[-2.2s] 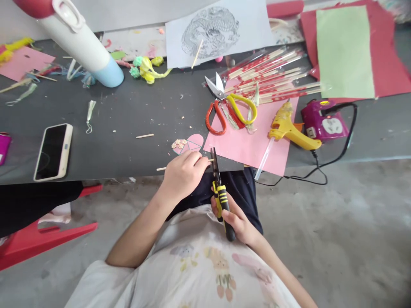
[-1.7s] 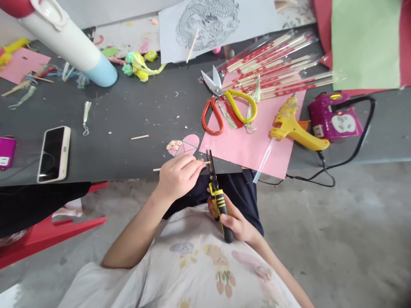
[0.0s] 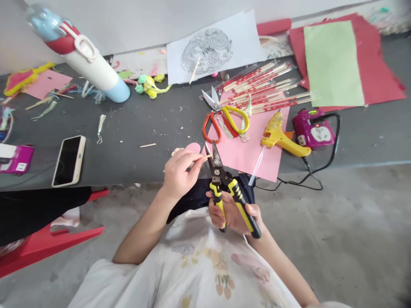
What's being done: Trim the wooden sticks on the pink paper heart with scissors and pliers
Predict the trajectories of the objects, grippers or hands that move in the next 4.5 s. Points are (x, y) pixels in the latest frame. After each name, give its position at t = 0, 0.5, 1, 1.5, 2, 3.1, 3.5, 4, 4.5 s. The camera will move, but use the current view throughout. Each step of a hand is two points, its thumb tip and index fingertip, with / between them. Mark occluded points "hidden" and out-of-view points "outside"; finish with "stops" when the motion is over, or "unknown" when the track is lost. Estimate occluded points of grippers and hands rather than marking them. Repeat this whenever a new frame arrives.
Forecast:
black and yellow pliers: (222, 183) (217, 171) (204, 158) (197, 151) (210, 143) (212, 143) (215, 146) (212, 162) (212, 166)
long thin wooden stick: (187, 163) (179, 151) (168, 138) (164, 133) (160, 133) (167, 126) stops
left hand: (204, 159)/(204, 160) (194, 144)/(197, 147) (187, 130)/(187, 134) (185, 125)/(186, 128) (170, 128)/(177, 132) (185, 121)/(188, 122) (179, 124)/(180, 128) (195, 135)/(196, 116) (190, 127)/(189, 111)
right hand: (246, 205)/(214, 196) (238, 190)/(209, 184) (219, 170)/(200, 170) (198, 165)/(194, 169) (215, 155)/(208, 157) (218, 153)/(207, 149) (221, 157)/(210, 154) (233, 180)/(208, 179) (226, 187)/(204, 174)

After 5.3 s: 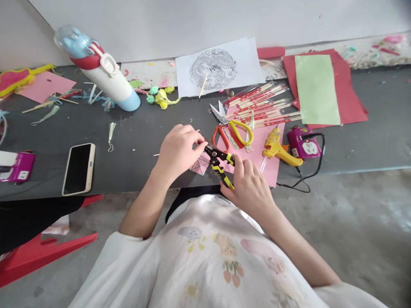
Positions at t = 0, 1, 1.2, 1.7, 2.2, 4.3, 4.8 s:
black and yellow pliers: (222, 163) (217, 160) (221, 154) (217, 151) (215, 152) (283, 100) (284, 101)
left hand: (204, 142)/(202, 143) (196, 137)/(196, 142) (209, 152)/(200, 167) (223, 168)/(211, 178) (216, 171)/(203, 178) (218, 145)/(221, 149) (222, 145)/(223, 150)
right hand: (223, 180)/(232, 156) (234, 169)/(230, 152) (238, 168)/(234, 150) (231, 167)/(229, 148) (235, 168)/(230, 149) (293, 100)/(295, 106) unknown

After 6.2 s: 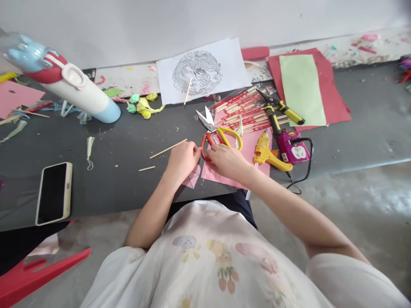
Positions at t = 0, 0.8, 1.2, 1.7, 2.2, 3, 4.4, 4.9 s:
left hand: (200, 148)/(198, 155) (206, 139)/(206, 143) (197, 137)/(195, 140) (195, 157)/(192, 161) (196, 166)/(195, 165) (197, 166)/(195, 169) (188, 169)/(188, 165) (163, 153)/(167, 154)
right hand: (210, 161)/(210, 159) (230, 144)/(231, 145) (225, 149)/(225, 152) (204, 166)/(198, 161) (197, 169)/(192, 167) (196, 167)/(197, 168) (200, 164)/(198, 166) (195, 147)/(193, 149)

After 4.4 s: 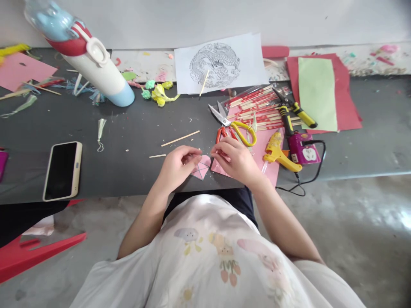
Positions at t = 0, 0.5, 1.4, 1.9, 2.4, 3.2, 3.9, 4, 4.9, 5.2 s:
long thin wooden stick: (180, 139) (180, 139) (180, 139) (182, 138) (185, 139) (225, 165) (227, 171) (226, 170) (224, 168) (229, 167)
left hand: (202, 158)/(201, 154) (177, 141)/(180, 142) (179, 141)/(182, 138) (179, 138)/(180, 143) (181, 141)/(182, 143) (210, 165)/(207, 167) (216, 169)/(217, 167) (214, 168)/(215, 166) (209, 169)/(216, 165) (213, 170)/(221, 166)
right hand: (215, 153)/(212, 155) (207, 139)/(204, 140) (221, 155)/(217, 155) (220, 160)/(217, 161) (225, 156)/(222, 158) (235, 159)/(239, 157) (234, 170)/(236, 171) (235, 167)/(235, 166) (233, 164)/(233, 160) (240, 163)/(240, 160)

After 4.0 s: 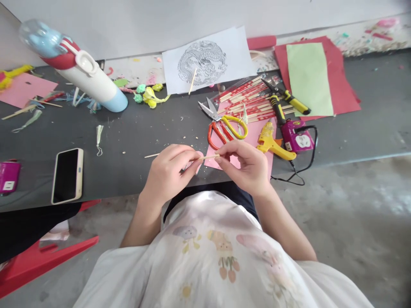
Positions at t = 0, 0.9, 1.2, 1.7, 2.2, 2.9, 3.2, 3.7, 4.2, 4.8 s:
left hand: (199, 161)/(201, 159) (195, 163)/(202, 158) (198, 163)/(205, 158) (201, 161)/(204, 157) (204, 159)/(206, 156) (206, 158)/(207, 156) (206, 157)/(206, 155) (207, 157)/(209, 156) (207, 159)/(209, 159) (203, 164)/(206, 164)
right hand: (217, 157)/(217, 157) (218, 156)/(219, 152) (222, 153)/(223, 151) (223, 147)/(221, 147) (224, 145)/(221, 143) (222, 144)/(220, 141) (222, 142)/(220, 142) (223, 137)/(217, 142) (218, 142)/(218, 146) (214, 151)/(216, 153)

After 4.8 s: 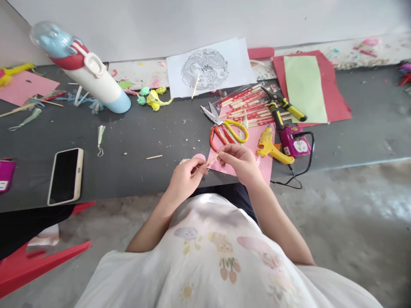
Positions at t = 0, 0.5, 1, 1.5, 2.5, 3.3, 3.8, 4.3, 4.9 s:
scissors with red and yellow handles: (224, 127) (224, 127) (224, 127) (224, 127) (224, 127) (223, 126) (228, 125) (232, 150) (238, 195)
long thin wooden stick: (204, 165) (194, 168) (194, 164) (189, 163) (187, 164) (182, 168) (180, 164) (191, 170) (188, 182)
left hand: (207, 166)/(208, 166) (201, 167)/(200, 167) (199, 166)/(199, 167) (194, 165)/(194, 165) (189, 167)/(190, 165) (185, 169)/(187, 169) (180, 167)/(183, 167) (190, 172)/(197, 175) (191, 182)/(198, 181)
right hand: (218, 154)/(219, 155) (229, 146)/(228, 150) (265, 129)/(235, 131) (298, 130)/(240, 115) (230, 136)/(234, 128) (221, 141)/(228, 121) (225, 138)/(232, 120) unknown

